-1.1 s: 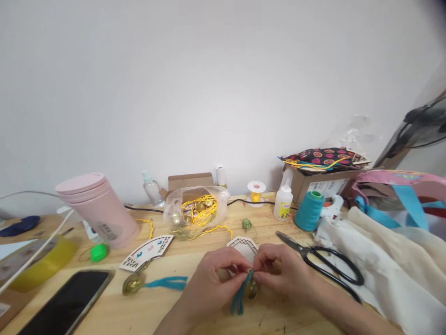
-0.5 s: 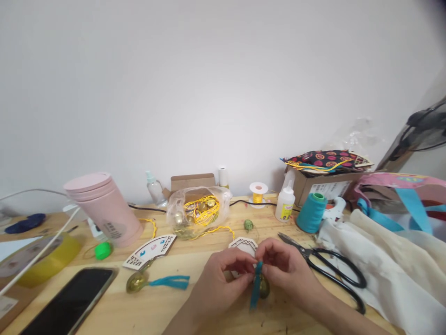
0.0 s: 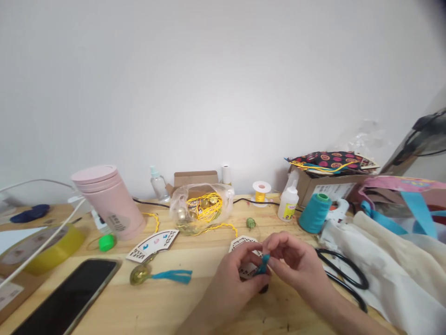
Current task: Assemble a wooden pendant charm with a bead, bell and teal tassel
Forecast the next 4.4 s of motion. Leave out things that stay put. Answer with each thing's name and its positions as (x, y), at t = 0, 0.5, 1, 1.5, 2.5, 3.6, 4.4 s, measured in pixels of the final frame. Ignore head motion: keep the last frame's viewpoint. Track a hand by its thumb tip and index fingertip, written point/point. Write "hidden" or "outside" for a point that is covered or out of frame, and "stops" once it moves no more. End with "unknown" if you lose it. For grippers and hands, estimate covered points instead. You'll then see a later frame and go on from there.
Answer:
left hand: (269, 280)/(268, 250) (263, 265)/(267, 274) (261, 265)/(263, 274) (261, 270)/(262, 275) (266, 293)/(272, 281) (273, 311)/(283, 308) (274, 310)/(288, 313)
right hand: (269, 258)/(269, 253) (266, 256)/(268, 252) (272, 263)/(262, 263) (273, 241)/(272, 234) (283, 247)/(283, 239) (289, 239)/(294, 262) (274, 256)/(280, 271)

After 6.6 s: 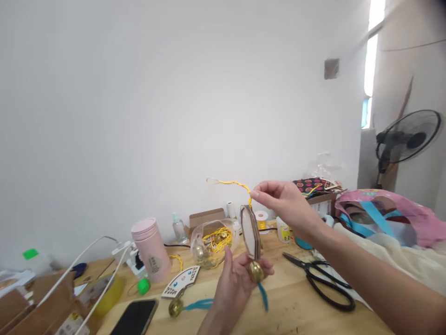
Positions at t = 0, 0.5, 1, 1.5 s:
octagonal wooden pendant with bell and teal tassel: (251, 233) (267, 244) (274, 268) (296, 267)
left hand: (229, 244)/(265, 254) (303, 327)/(300, 295) (225, 284)/(217, 252) (267, 258)/(265, 271)
right hand: (251, 194)/(253, 201) (258, 189)/(261, 200) (259, 207)/(254, 220) (296, 223)/(299, 236)

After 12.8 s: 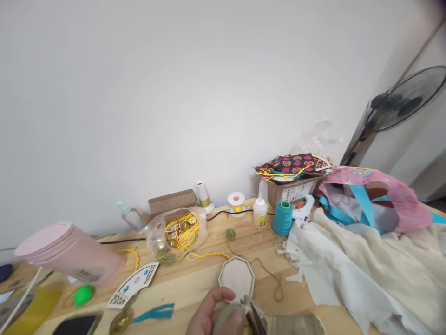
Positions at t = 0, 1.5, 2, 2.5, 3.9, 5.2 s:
cream cloth strip: hidden hidden hidden (216, 296) (216, 311) (207, 322)
cream cloth offcut: (294, 325) hidden (352, 189) hidden hidden hidden

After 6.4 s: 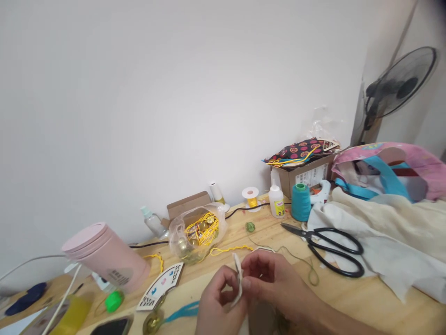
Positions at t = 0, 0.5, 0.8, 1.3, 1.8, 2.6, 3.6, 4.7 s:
cream cloth strip: (240, 290) (243, 303) (246, 303) (248, 307) (241, 303) (250, 312) (252, 279) (245, 287)
left hand: (254, 281)/(240, 294) (248, 283)/(246, 291) (242, 282)/(238, 290) (247, 276)/(244, 291) (235, 271)/(234, 282) (244, 281)/(245, 288) (245, 286)/(240, 302) (231, 267)/(232, 295)
right hand: (242, 283)/(242, 272) (244, 281)/(244, 277) (245, 278)/(246, 268) (246, 278)/(245, 269) (251, 268)/(252, 259) (251, 278)/(257, 294) (254, 248)/(254, 252) (262, 239)/(272, 247)

